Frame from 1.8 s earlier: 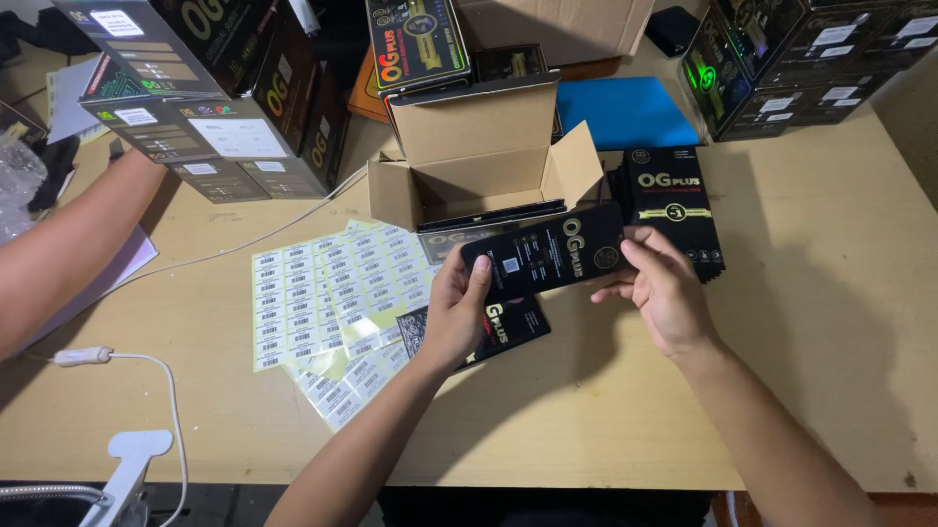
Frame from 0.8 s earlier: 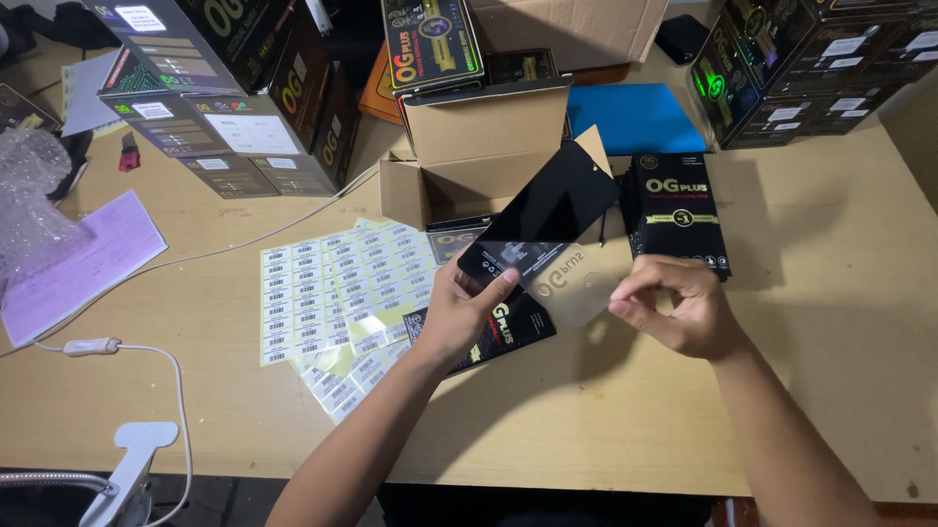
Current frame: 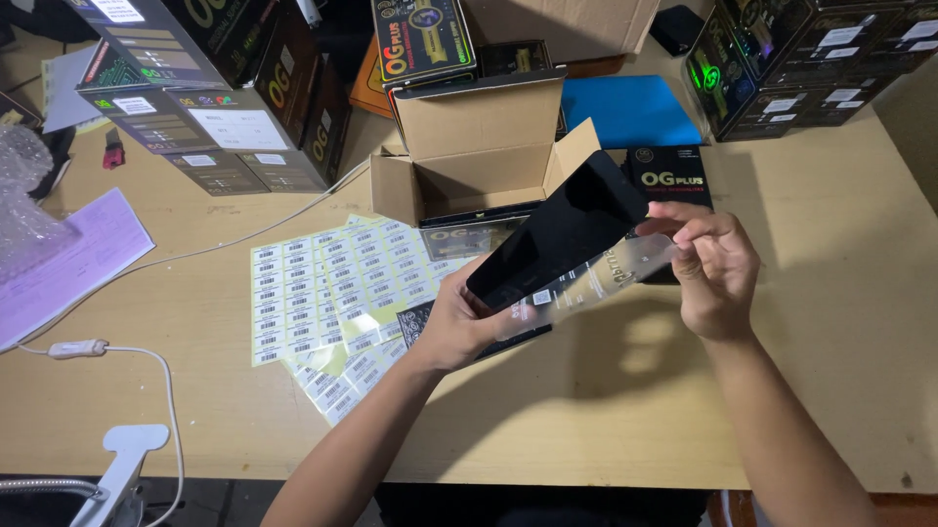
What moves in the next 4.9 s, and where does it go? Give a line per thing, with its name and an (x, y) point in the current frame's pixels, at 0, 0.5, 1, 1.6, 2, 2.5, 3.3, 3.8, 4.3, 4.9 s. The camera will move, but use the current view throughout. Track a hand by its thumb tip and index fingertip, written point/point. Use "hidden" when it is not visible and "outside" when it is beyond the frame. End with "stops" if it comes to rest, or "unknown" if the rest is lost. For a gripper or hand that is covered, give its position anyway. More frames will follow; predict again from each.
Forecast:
phone display panel with flex cable: (557, 234) (561, 232) (560, 235) (564, 240) (563, 241) (562, 244) (562, 244) (555, 237) (569, 306) (572, 311)
left hand: (530, 312)/(528, 266) (516, 303)/(516, 280) (516, 302)/(518, 276) (519, 302)/(525, 268) (515, 300)/(521, 270) (517, 302)/(522, 276) (518, 302)/(519, 256) (525, 296)/(525, 250) (508, 301)/(531, 294) (501, 278)/(525, 297)
right hand: (681, 243)/(680, 244) (683, 272)/(681, 272) (678, 276)/(674, 276) (672, 299)/(673, 299) (669, 302)/(666, 302) (668, 308)/(668, 308) (658, 320)/(660, 318) (648, 287)/(648, 291) (645, 241)/(642, 253) (675, 252)/(673, 262)

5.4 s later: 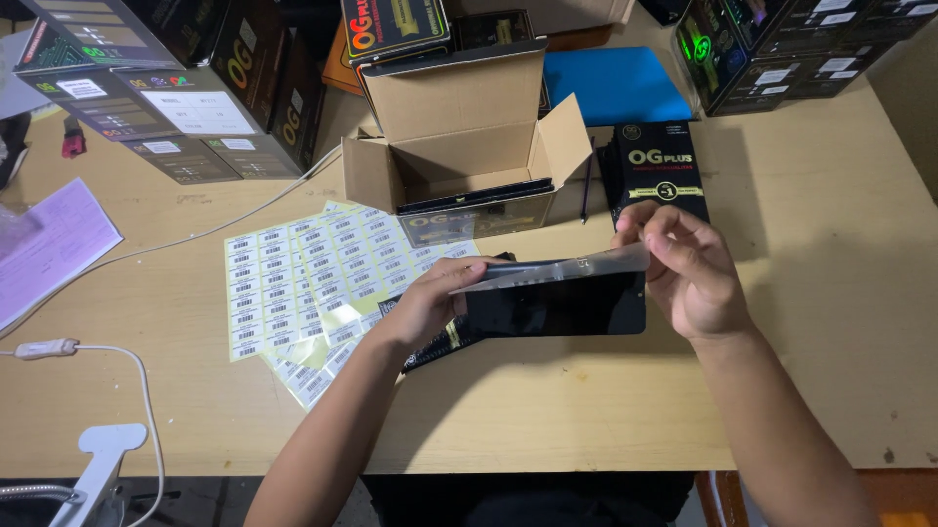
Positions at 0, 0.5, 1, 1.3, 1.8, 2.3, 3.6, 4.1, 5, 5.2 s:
phone display panel with flex cable: (554, 299) (578, 275) (545, 233) (537, 226) (511, 203) (541, 229) (569, 264) (548, 239) (543, 220) (545, 222)
left hand: (488, 259)/(517, 258) (492, 273)/(524, 265) (477, 250)/(509, 252) (478, 250)/(501, 227) (446, 241)/(467, 216) (485, 264)/(506, 227) (525, 293)/(530, 311) (544, 317)/(534, 294) (543, 305)/(550, 325) (526, 303)/(555, 326)
right hand: (658, 242)/(657, 255) (680, 251)/(683, 261) (686, 225)/(682, 224) (557, 361)/(556, 349) (538, 317)/(546, 318) (575, 280)/(556, 210) (594, 265)/(588, 269) (556, 293)/(563, 294) (569, 274)/(552, 261) (573, 268)/(557, 260)

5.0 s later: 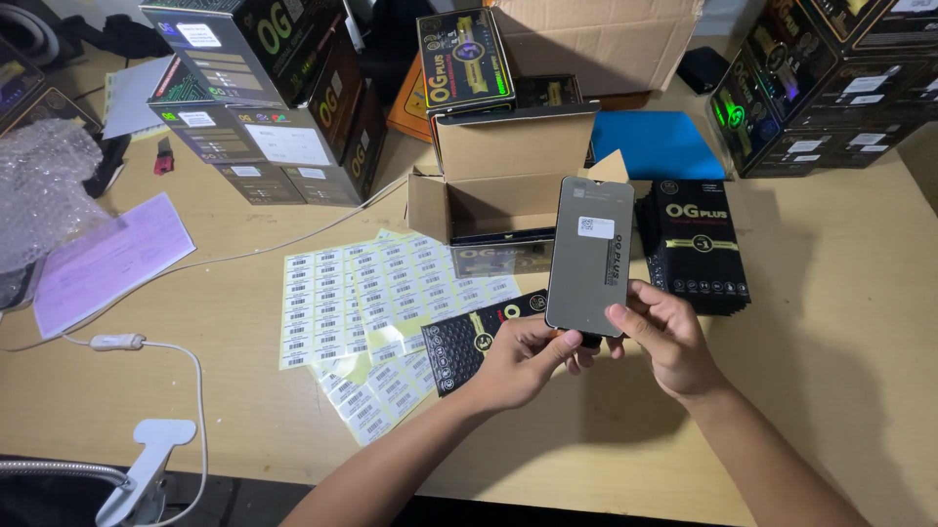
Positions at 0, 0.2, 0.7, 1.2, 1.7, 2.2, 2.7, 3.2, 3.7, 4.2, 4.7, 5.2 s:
phone display panel with flex cable: (589, 256) (591, 259) (583, 260) (636, 239) (677, 203) (622, 232) (588, 261) (573, 303) (601, 288) (595, 266) (557, 283) (520, 266)
left hand: (586, 335)/(591, 355) (572, 331)/(597, 356) (588, 349)/(574, 363) (578, 335)/(601, 343) (606, 382)/(613, 345) (605, 391)/(608, 364) (594, 351)/(607, 336) (579, 348)/(592, 345) (589, 347)/(596, 350) (557, 337)/(585, 313) (542, 301)/(551, 308) (515, 283)/(519, 260)
right hand: (612, 308)/(595, 295) (616, 302)/(599, 295) (600, 318)/(586, 309) (637, 308)/(631, 296) (684, 261)/(675, 248) (626, 294)/(623, 288) (612, 314)/(599, 318) (604, 330)/(582, 339) (602, 341)/(597, 309) (604, 323)/(605, 271) (588, 335)/(587, 297) (565, 335)/(555, 311)

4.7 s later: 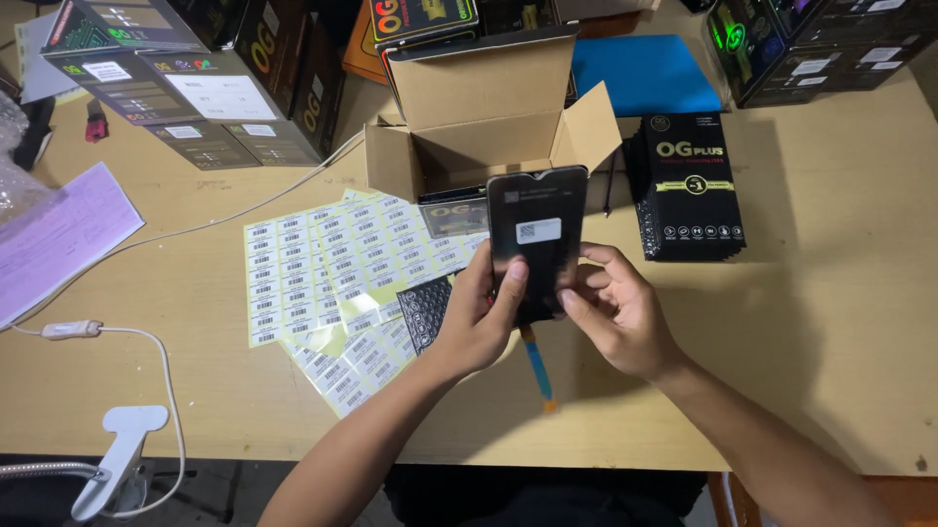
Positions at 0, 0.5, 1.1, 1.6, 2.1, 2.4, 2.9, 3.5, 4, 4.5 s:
phone display panel with flex cable: (535, 243) (493, 226) (504, 236) (551, 261) (512, 304) (507, 299) stops
thin purple stick tool: (608, 186) (608, 186) (608, 186) (608, 186) (608, 186) (608, 186) (608, 186) (608, 184) (400, 281) (247, 180)
left hand: (517, 265)/(527, 272) (488, 246)/(492, 220) (512, 252)/(500, 244) (553, 291)/(539, 282) (477, 274)/(449, 287) (480, 298)/(452, 278) (477, 299)/(455, 270) (460, 292)/(438, 275) (329, 276)/(308, 285) (53, 272)/(29, 286)
right hand: (571, 297)/(568, 255) (545, 299)/(535, 273) (557, 290)/(547, 289) (569, 283)/(557, 258) (525, 313)/(540, 305) (531, 313)/(534, 308) (585, 251)/(584, 247) (603, 224)/(606, 233) (456, 325)/(444, 316) (322, 251)/(302, 228)

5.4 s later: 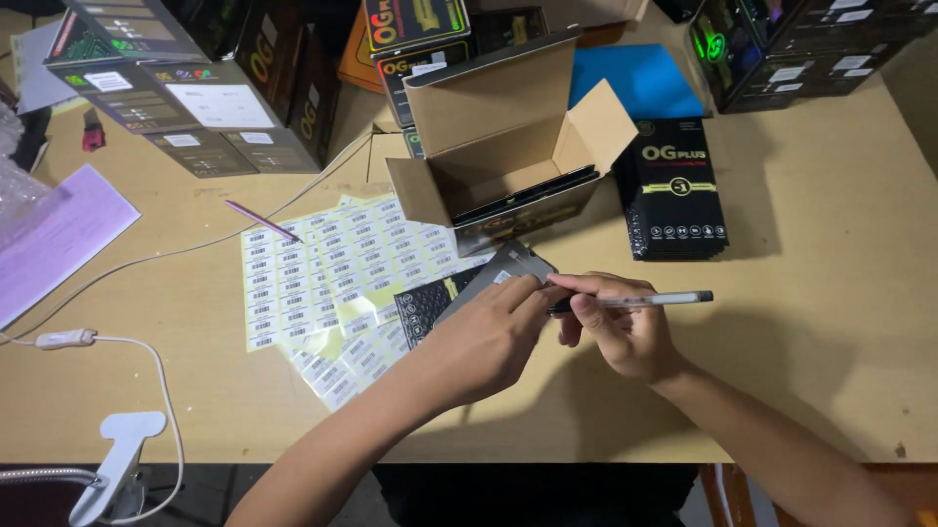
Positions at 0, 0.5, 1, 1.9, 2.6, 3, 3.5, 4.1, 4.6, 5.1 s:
thin purple stick tool: (262, 221) (262, 221) (206, 274) outside stops
clear pen with black grip: (630, 300) (692, 260) (569, 284) (580, 296) (591, 270) stops
left hand: (547, 317)/(560, 299) (481, 292)/(468, 290) (316, 293)/(316, 280) (324, 260)/(312, 249) (462, 286)/(425, 254) (460, 290)/(436, 271) (420, 291)/(423, 287) (389, 304)/(397, 260) (386, 338)/(403, 257) (360, 306)/(354, 242)
right hand: (578, 301)/(553, 285) (677, 267)/(635, 310) (584, 305)/(604, 287) (581, 306)/(597, 293) (587, 287)/(634, 319) (582, 291)/(578, 267) (511, 368)/(497, 336) (513, 372)/(505, 340) (446, 305)/(437, 307) (397, 316)/(399, 302)

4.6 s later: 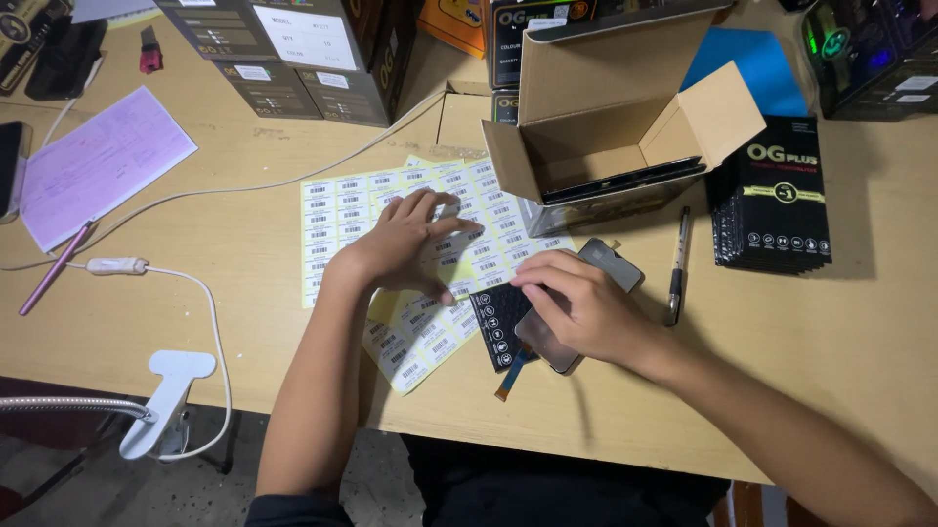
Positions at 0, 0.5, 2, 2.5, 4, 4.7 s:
partly used barcode label sheet: (454, 227) (450, 223) (465, 213) (467, 213) (469, 217) (494, 223)
small white barcode sticker: hidden hidden hidden hidden (466, 262) (649, 274)
left hand: (451, 311)/(475, 229) (424, 274)/(424, 207) (420, 280)/(448, 232) (435, 264)/(459, 249) (420, 262)/(455, 248) (505, 287)/(535, 254)
right hand: (528, 287)/(515, 287) (466, 291)/(467, 275) (462, 267)/(468, 254) (461, 284)/(465, 250) (471, 275)/(471, 262) (661, 281)/(665, 272)

